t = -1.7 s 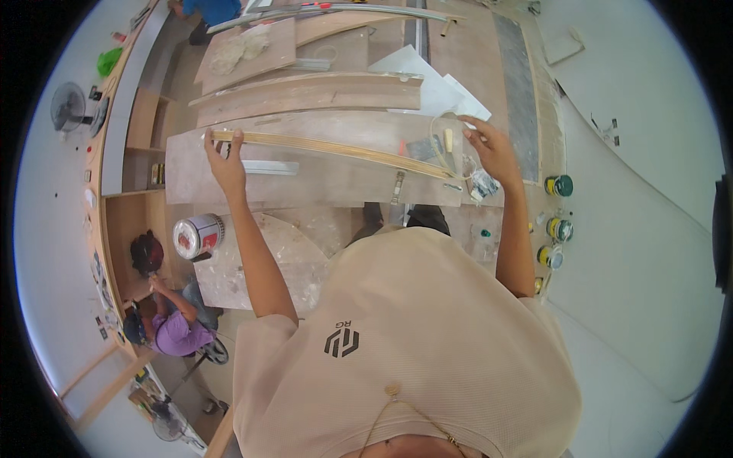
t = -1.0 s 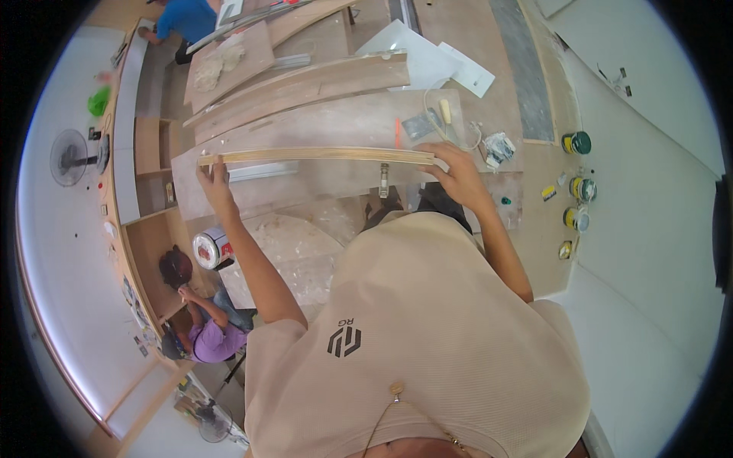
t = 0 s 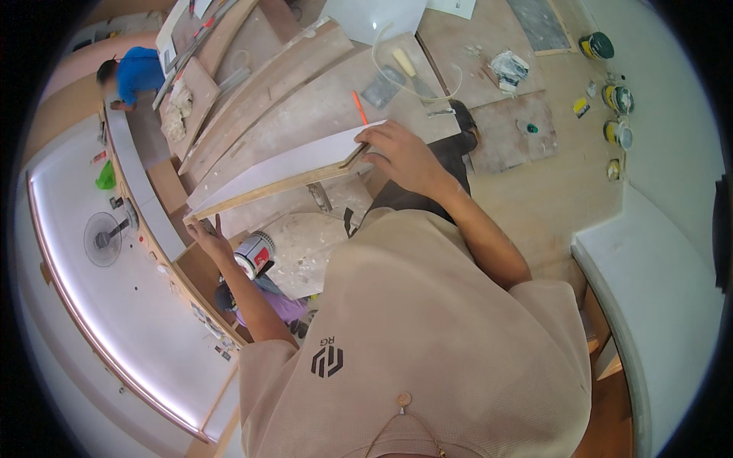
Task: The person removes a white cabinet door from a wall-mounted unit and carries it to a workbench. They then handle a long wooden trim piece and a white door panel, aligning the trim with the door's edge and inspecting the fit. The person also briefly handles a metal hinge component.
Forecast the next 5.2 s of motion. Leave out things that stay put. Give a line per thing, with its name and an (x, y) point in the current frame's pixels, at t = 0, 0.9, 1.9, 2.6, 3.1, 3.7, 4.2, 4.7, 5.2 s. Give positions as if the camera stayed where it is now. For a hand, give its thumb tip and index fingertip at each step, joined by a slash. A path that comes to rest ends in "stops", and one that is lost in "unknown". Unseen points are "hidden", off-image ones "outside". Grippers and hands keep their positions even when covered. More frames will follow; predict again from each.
white cabinet door with hinges: (284, 172) (288, 159) (301, 150) (303, 140) (312, 138) (327, 153) (327, 130) (335, 132) (317, 139)
left hand: (192, 219)/(188, 213) (210, 208)/(203, 204) (216, 210)/(209, 201) (219, 196)/(219, 180) (203, 192)/(206, 177) (233, 181)/(247, 183) (239, 134)/(244, 137) (247, 137)/(252, 139) (248, 156)/(235, 153)
right hand: (368, 158)/(363, 140) (361, 144)/(352, 126) (366, 145)/(353, 118) (377, 135)/(376, 119) (405, 126)/(407, 109) (376, 119)/(379, 104) (373, 98)/(383, 91) (379, 105)/(392, 98) (241, 70)/(241, 67)

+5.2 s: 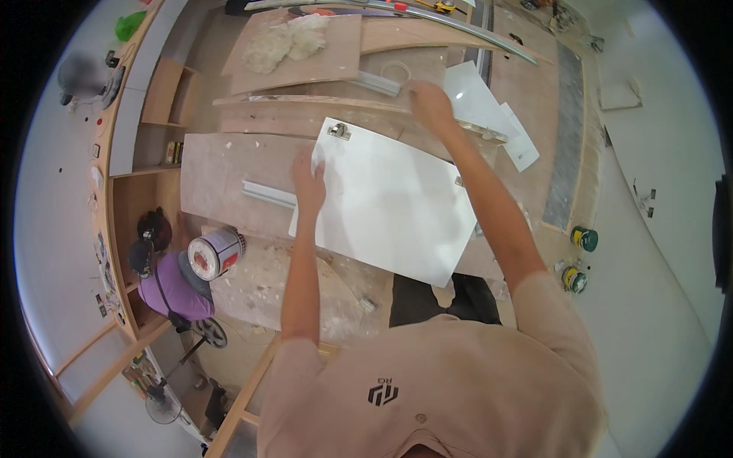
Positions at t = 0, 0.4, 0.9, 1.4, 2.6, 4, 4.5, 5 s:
aluminium trim profile: (378, 84) (371, 89) (386, 88) (401, 86) (510, 307) (443, 306) (399, 296) (363, 262)
left hand: (322, 164)/(311, 147) (342, 313)/(336, 304) (357, 329)/(356, 322) (367, 330)/(366, 325) (425, 297)/(387, 237) (440, 339)/(403, 281) (375, 285)/(364, 243) (414, 276)/(390, 248)
right hand: (411, 92)/(408, 88) (399, 94)/(397, 92) (417, 94)/(418, 96) (447, 95)/(445, 92) (608, 291)/(614, 280) (531, 313)/(524, 311) (502, 321)/(494, 324) (465, 313)/(458, 318)

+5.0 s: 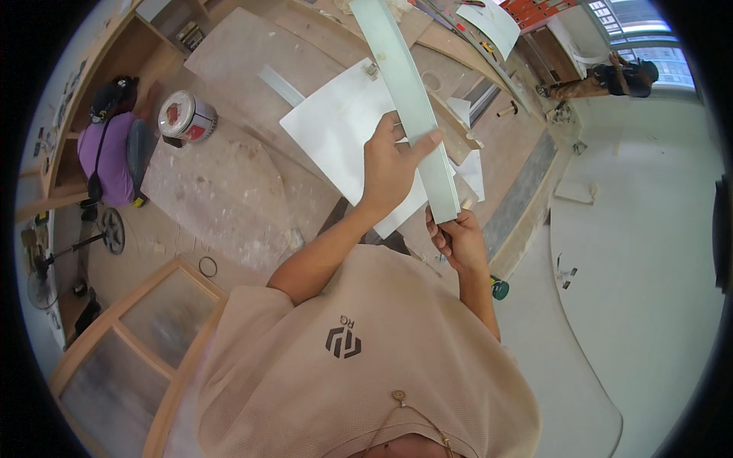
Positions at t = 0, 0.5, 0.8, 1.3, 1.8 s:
aluminium trim profile: (412, 103) (416, 109) (409, 111) (254, 103) (234, 107)
left hand: (437, 135)/(416, 121) (441, 148)/(418, 116) (408, 123)/(411, 120) (253, 95)/(255, 97) (235, 105)/(234, 101)
right hand: (437, 217)/(430, 219) (433, 221)/(428, 221) (424, 219)/(417, 221) (461, 265)/(460, 259) (424, 343)/(421, 342)

